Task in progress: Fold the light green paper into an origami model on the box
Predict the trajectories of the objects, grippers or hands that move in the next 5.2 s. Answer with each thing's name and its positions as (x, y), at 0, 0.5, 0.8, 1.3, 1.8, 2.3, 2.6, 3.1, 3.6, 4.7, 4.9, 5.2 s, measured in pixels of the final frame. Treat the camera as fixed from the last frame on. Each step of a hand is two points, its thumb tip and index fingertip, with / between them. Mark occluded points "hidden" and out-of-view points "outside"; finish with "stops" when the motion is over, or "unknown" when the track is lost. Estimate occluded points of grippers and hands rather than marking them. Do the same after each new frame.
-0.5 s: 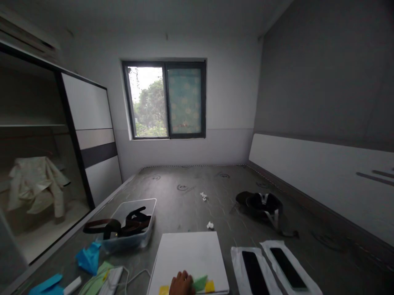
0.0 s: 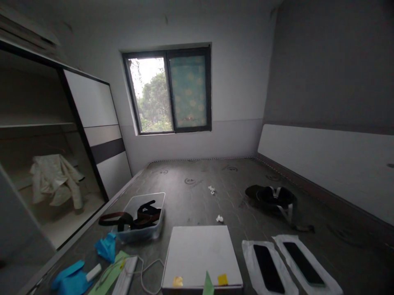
light green origami paper: (207, 287) outside outside outside (196, 290) outside outside outside outside outside outside (202, 292)

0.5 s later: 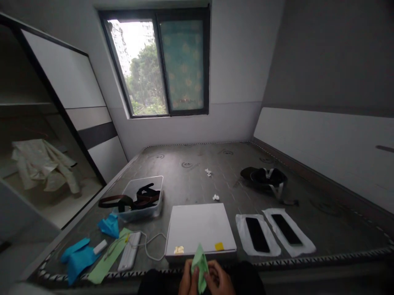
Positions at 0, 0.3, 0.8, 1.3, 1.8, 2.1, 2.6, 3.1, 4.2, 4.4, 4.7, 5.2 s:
light green origami paper: (200, 266) (199, 262) (200, 263) (198, 258) (200, 265) (200, 274) (200, 272) (204, 262) (213, 281) (208, 264) (202, 258) (200, 244)
left hand: (197, 264)/(201, 268) (193, 261)/(195, 259) (200, 264)/(196, 261) (196, 263)/(192, 253) (198, 265)/(203, 264) (193, 262)/(198, 264) (193, 261)/(190, 262) (197, 265)/(201, 262) (189, 260)/(188, 268) (176, 252)/(178, 261) (166, 248)/(167, 254) (176, 232)/(178, 223)
right hand: (202, 273)/(203, 273) (202, 268)/(208, 271) (207, 260)/(204, 265) (205, 262)/(199, 266) (202, 269)/(203, 265) (203, 265)/(201, 269) (203, 270)/(202, 262) (205, 263)/(210, 261) (232, 245)/(230, 250) (235, 242)/(233, 247) (235, 242)/(233, 246) (226, 248)/(227, 244)

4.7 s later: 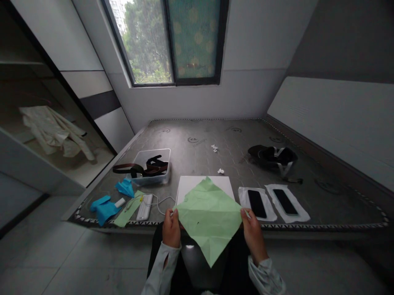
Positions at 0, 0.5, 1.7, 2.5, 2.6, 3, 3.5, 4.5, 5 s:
light green origami paper: (209, 219) (206, 208) (204, 203) (206, 205) (207, 204) (207, 197) (209, 199) (203, 200) (211, 206)
left hand: (177, 209)/(178, 213) (184, 197)/(186, 190) (203, 208)/(205, 192) (196, 216)/(197, 210) (197, 208)/(195, 208) (192, 194)/(192, 190) (196, 198)/(200, 196) (188, 203)/(190, 195) (190, 207)/(190, 209)
right hand: (241, 209)/(237, 212) (230, 212)/(231, 209) (211, 203)/(212, 191) (222, 229)/(212, 203) (223, 227)/(213, 203) (220, 199)/(220, 201) (208, 206)/(203, 196) (207, 218)/(202, 206) (210, 220)/(206, 212)

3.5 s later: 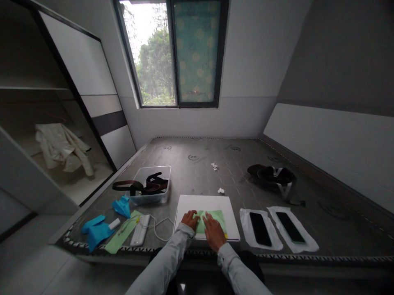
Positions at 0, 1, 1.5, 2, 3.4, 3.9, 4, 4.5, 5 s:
light green origami paper: (209, 221) (203, 223) (211, 229) (212, 226) (215, 225) (214, 229) (216, 230) (217, 247) (221, 249)
left hand: (196, 221)/(200, 218) (187, 226)/(189, 217) (189, 231)/(189, 233) (194, 231)/(199, 244) (199, 231)/(197, 234) (198, 222)/(194, 216) (200, 229)/(197, 224) (202, 243)/(201, 251) (193, 249)/(190, 229)
right hand: (209, 230)/(203, 218) (207, 244)/(202, 230) (210, 246)/(206, 237) (211, 234)/(210, 236) (214, 244)/(210, 232) (222, 228)/(217, 226) (225, 228)/(218, 226) (227, 242)/(219, 243) (233, 241)/(230, 250)

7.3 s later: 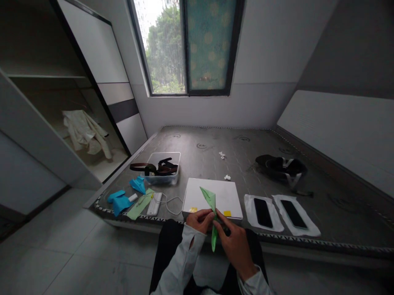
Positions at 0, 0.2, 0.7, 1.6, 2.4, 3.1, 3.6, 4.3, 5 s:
light green origami paper: (212, 213) (213, 213) (212, 212) (210, 203) (218, 228) (222, 232) (217, 218) (223, 228) (225, 226)
left hand: (214, 213)/(213, 211) (213, 212)/(213, 211) (213, 210)/(213, 212) (217, 216)/(214, 210) (206, 218)/(208, 213) (207, 220)/(214, 222) (209, 215)/(206, 208) (212, 218)/(213, 215) (213, 215)/(210, 213)
right hand: (215, 222)/(214, 208) (215, 221)/(213, 209) (214, 223)/(213, 210) (218, 220)/(216, 209) (232, 231)/(224, 210) (228, 222)/(224, 213) (228, 235)/(225, 215) (229, 223)/(225, 224) (227, 217)/(223, 213)

